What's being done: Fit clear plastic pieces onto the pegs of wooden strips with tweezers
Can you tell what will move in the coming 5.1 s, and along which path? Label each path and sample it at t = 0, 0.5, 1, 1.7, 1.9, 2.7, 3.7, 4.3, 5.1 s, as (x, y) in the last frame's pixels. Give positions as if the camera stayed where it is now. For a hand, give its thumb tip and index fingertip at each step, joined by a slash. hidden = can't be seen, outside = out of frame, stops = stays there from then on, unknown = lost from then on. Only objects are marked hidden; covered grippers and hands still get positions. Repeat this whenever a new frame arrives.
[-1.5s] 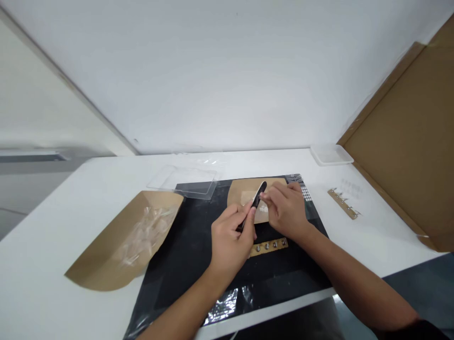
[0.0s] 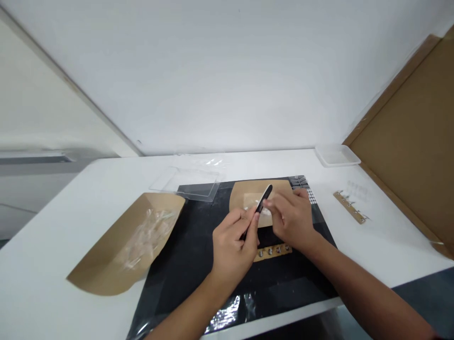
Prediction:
clear plastic nail tip: (264, 202) (259, 209) (261, 210) (263, 206) (261, 207) (258, 213) (264, 212) (267, 208) (257, 209)
left hand: (257, 216)/(264, 232) (253, 215)/(262, 209) (252, 213)/(259, 203) (256, 214)/(261, 204) (256, 213)/(259, 202) (257, 213)/(262, 203) (259, 215)/(267, 206) (260, 218)/(271, 222) (254, 218)/(267, 210)
right hand: (269, 203)/(267, 213) (266, 207)/(266, 216) (261, 210)/(264, 210) (271, 204)/(266, 207) (269, 207)/(262, 207) (263, 214)/(261, 213) (269, 207)/(267, 211) (272, 206)/(269, 214) (266, 206)/(261, 217)

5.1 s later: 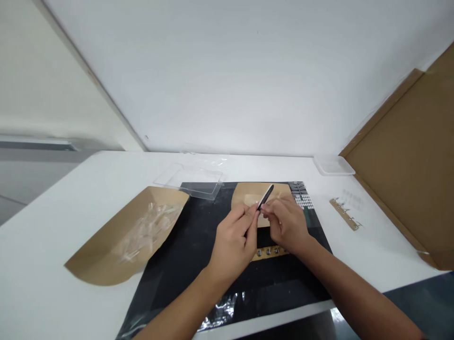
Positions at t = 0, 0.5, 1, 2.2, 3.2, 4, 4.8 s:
black nail file: (258, 208) (260, 207) (261, 206) (259, 201) (223, 206) (229, 199) (229, 199)
clear plastic nail tip: (262, 208) (265, 200) (267, 201) (269, 208) (262, 210) (263, 214) (265, 230)
left hand: (259, 215)/(271, 210) (260, 213)/(260, 239) (259, 212)/(259, 238) (255, 208)/(262, 199) (221, 209)/(216, 203) (262, 213)/(265, 217) (266, 222)/(264, 235)
right hand: (270, 206)/(265, 216) (273, 201)/(269, 210) (273, 202)/(268, 213) (273, 203)/(273, 205) (264, 212)/(265, 209) (262, 218)/(269, 218) (260, 251)/(269, 230)

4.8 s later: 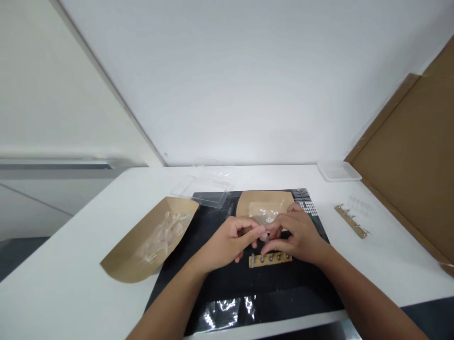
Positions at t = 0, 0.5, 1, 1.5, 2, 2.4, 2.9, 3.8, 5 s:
clear plastic nail tip: (265, 235) (263, 255) (262, 255) (262, 256) (262, 256) (261, 257) (262, 256) hidden hidden
left hand: (265, 227)/(264, 240) (259, 226)/(256, 235) (258, 226)/(261, 232) (254, 221)/(258, 230) (254, 224)/(260, 225) (253, 223)/(261, 218) (254, 224)/(261, 214) (253, 222)/(259, 214) (254, 224)/(253, 221)
right hand: (259, 254)/(268, 235) (255, 277)/(270, 254) (256, 277)/(267, 254) (257, 279)/(265, 255) (258, 283)/(264, 253) (261, 279)/(263, 261) (261, 265)/(269, 266) (259, 264)/(265, 268) (261, 263)/(264, 264)

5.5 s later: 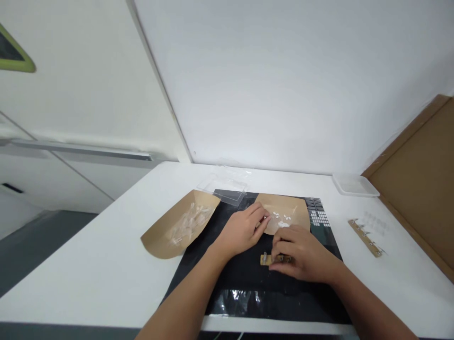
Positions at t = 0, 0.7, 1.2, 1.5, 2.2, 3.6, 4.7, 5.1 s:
black nail file: (237, 233) (237, 233) (237, 233) (237, 233) (237, 233) (237, 233) (242, 216) (276, 192)
clear plastic nail tip: hidden hidden hidden (186, 220) (180, 216) (268, 246) (283, 222) (294, 208)
small brown paper tray: (282, 214) (282, 214) (282, 214) (282, 214) (282, 214) (282, 214) (282, 214) (300, 204)
left hand: (268, 219)/(269, 220) (186, 220)/(183, 220) (190, 223)/(188, 227) (185, 221)/(183, 228) (184, 213)/(182, 212) (216, 251)/(222, 230) (237, 216)/(236, 218) (263, 196)/(261, 197)
right hand: (271, 267)/(274, 260) (286, 231)/(275, 227) (285, 234)/(277, 234) (285, 236)/(276, 236) (283, 237)/(276, 237) (271, 251)/(269, 250) (287, 223)/(283, 225) (296, 210)/(292, 213)

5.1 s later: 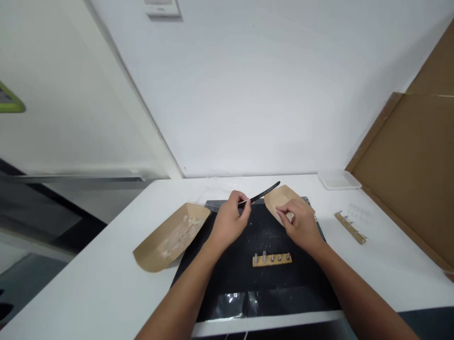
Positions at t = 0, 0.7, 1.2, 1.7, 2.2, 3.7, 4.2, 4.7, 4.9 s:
black nail file: (258, 196) (256, 196) (256, 196) (261, 205) (262, 219) (269, 213) stops
small brown paper tray: (285, 204) (286, 208) (273, 216) (273, 216) (266, 215) stops
left hand: (248, 201)/(246, 203) (250, 210)/(255, 199) (250, 213)/(253, 196) (254, 221)/(253, 209) (248, 228)/(253, 221) (264, 220)/(270, 218) (265, 218)/(266, 232) (263, 217)/(262, 235) (263, 218)/(262, 235)
right hand: (279, 211)/(277, 213) (302, 203)/(300, 204) (288, 205)/(285, 206) (304, 200)/(304, 202) (309, 201)/(308, 201) (279, 210)/(280, 213) (280, 208)/(279, 215) (274, 209)/(273, 215) (274, 209)/(273, 215)

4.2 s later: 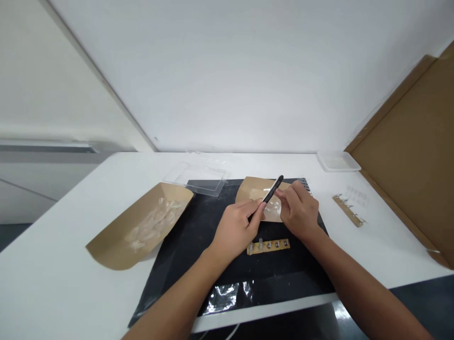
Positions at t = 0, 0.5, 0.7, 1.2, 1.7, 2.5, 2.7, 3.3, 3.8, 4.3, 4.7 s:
clear plastic nail tip: (276, 193) (267, 194) (271, 191) (272, 189) (270, 188) (268, 193) (268, 197) (274, 197) (272, 199) (271, 201) (268, 204)
left hand: (264, 204)/(263, 219) (261, 203)/(259, 223) (261, 204)/(259, 222) (261, 204)/(260, 221) (259, 205)/(260, 215) (260, 204)/(262, 213) (260, 204)/(262, 207) (259, 203)/(262, 190) (257, 200)/(264, 194) (261, 203)/(272, 197) (261, 205)/(267, 205)
right hand: (281, 192)/(279, 200) (274, 193)/(271, 200) (274, 193)/(271, 200) (274, 191)/(273, 199) (273, 191)/(270, 199) (273, 191)/(272, 201) (272, 194)/(273, 202) (275, 194)/(276, 197) (274, 197)/(273, 199) (270, 201)/(273, 197) (269, 204)/(270, 205)

